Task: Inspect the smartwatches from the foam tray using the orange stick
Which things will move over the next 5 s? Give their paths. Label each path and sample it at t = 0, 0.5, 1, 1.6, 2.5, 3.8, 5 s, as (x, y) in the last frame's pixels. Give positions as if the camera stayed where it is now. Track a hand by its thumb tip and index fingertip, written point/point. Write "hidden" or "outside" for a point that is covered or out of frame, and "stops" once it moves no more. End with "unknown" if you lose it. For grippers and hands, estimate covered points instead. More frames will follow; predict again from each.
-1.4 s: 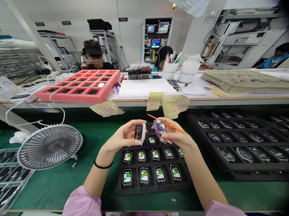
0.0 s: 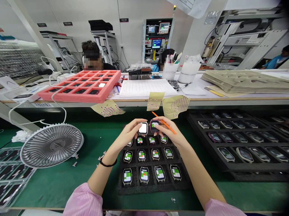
left hand: (143, 124)/(147, 122) (146, 130)/(146, 120) (145, 125)/(147, 123) (144, 123)/(147, 123) (148, 132)/(148, 121) (146, 127)/(146, 124) (144, 125)/(147, 120)

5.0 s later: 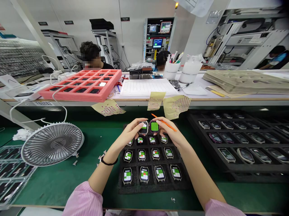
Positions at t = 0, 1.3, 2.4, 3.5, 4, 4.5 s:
orange stick: (164, 123) (166, 133) (196, 144) (193, 147) (193, 134) (165, 130)
silver smartwatch: (144, 127) (149, 137) (146, 135) (149, 137) (148, 134) (148, 131)
purple smartwatch: (154, 126) (155, 136) (153, 133) (156, 135) (154, 132) (152, 126)
left hand: (145, 124)/(148, 120) (154, 141)/(157, 130) (152, 141)/(153, 126) (151, 141)/(155, 127) (153, 140)/(153, 124) (153, 137)/(152, 123)
right hand: (156, 121)/(153, 122) (154, 141)/(149, 131) (204, 137)/(173, 147) (189, 136)/(170, 152) (187, 125)/(176, 141) (151, 133)/(164, 133)

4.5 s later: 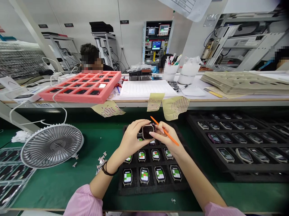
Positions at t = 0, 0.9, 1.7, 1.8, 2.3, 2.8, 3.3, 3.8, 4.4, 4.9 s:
orange stick: (165, 131) (167, 130) (170, 126) (168, 127) (175, 121) hidden hidden hidden (163, 124) (163, 124)
silver smartwatch: (148, 132) (151, 130) (145, 124) (147, 127) (150, 129) stops
purple smartwatch: (152, 127) (155, 127) (158, 126) (159, 127) (160, 128) (160, 128) (160, 128) hidden hidden hidden
silver smartwatch: hidden hidden hidden hidden hidden hidden (131, 143) (139, 129) (143, 129) (142, 128)
silver smartwatch: hidden hidden hidden hidden hidden (169, 127) (167, 126) (153, 128) stops
left hand: (153, 138)/(152, 123) (154, 138)/(154, 126) (147, 131)/(145, 119) (148, 132)/(149, 123) (143, 131)/(142, 130) (132, 138)/(129, 137) (135, 149)/(134, 140) (141, 130)/(140, 122) (145, 124)/(145, 124) (147, 128)/(145, 124)
right hand: (151, 134)/(164, 134) (153, 131)/(166, 133) (159, 126)/(168, 131) (159, 126)/(167, 129) (169, 124)/(169, 125) (166, 124)/(167, 122) (165, 122)/(164, 123) (154, 129)/(151, 123) (155, 124)/(153, 122) (154, 124)/(152, 122)

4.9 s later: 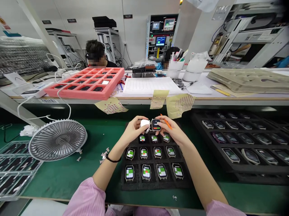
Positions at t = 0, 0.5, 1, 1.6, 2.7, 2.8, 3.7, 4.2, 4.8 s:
orange stick: (166, 122) (167, 122) (173, 123) (167, 123) (165, 120) stops
silver smartwatch: (145, 125) (146, 126) (142, 136) (145, 124) (146, 124) (146, 122) (145, 127) stops
silver smartwatch: (156, 124) (157, 124) (165, 130) (159, 123) (158, 123) (159, 123) (160, 124) (161, 123) (158, 123)
left hand: (151, 125)/(148, 121) (148, 121)/(149, 121) (138, 151)/(146, 125) (149, 128)/(147, 118) (146, 122)/(147, 118) (147, 123)/(147, 116) (148, 121)/(147, 123) (148, 121)/(147, 122) (145, 120)/(146, 121)
right hand: (157, 122)/(156, 120) (157, 123)/(156, 120) (165, 138)/(162, 123) (158, 128)/(158, 118) (160, 121)/(157, 119) (160, 123)/(158, 118) (162, 119)/(159, 118) (163, 118)/(160, 119) (159, 124)/(158, 117)

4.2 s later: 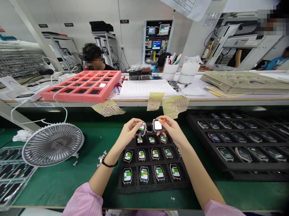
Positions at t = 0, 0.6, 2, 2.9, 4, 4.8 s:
right hand: (159, 120)/(156, 120) (155, 125)/(154, 119) (158, 121)/(155, 118) (156, 124)/(156, 121) (157, 123)/(155, 119) (154, 129)/(156, 119)

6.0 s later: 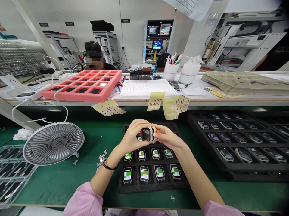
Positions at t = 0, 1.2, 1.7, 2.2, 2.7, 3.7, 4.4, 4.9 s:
orange stick: (158, 131) (192, 133) (192, 139) (193, 141) (191, 143) (194, 142) (161, 132) (164, 130)
silver smartwatch: (154, 134) (154, 134) (154, 133) (155, 135) (155, 135) (155, 135) (152, 130) (153, 127)
left hand: (155, 141)/(154, 128) (155, 143)/(154, 128) (154, 142)/(154, 128) (156, 144)/(155, 129) (156, 143)/(155, 129) (157, 143)/(155, 129) (148, 136)/(151, 125) (152, 138)/(152, 125)
right hand: (152, 135)/(145, 127) (201, 127)/(179, 135) (191, 134)/(173, 138) (180, 133)/(166, 139) (176, 135)/(162, 140) (179, 133)/(166, 138) (146, 138)/(159, 134) (151, 133)/(162, 133)

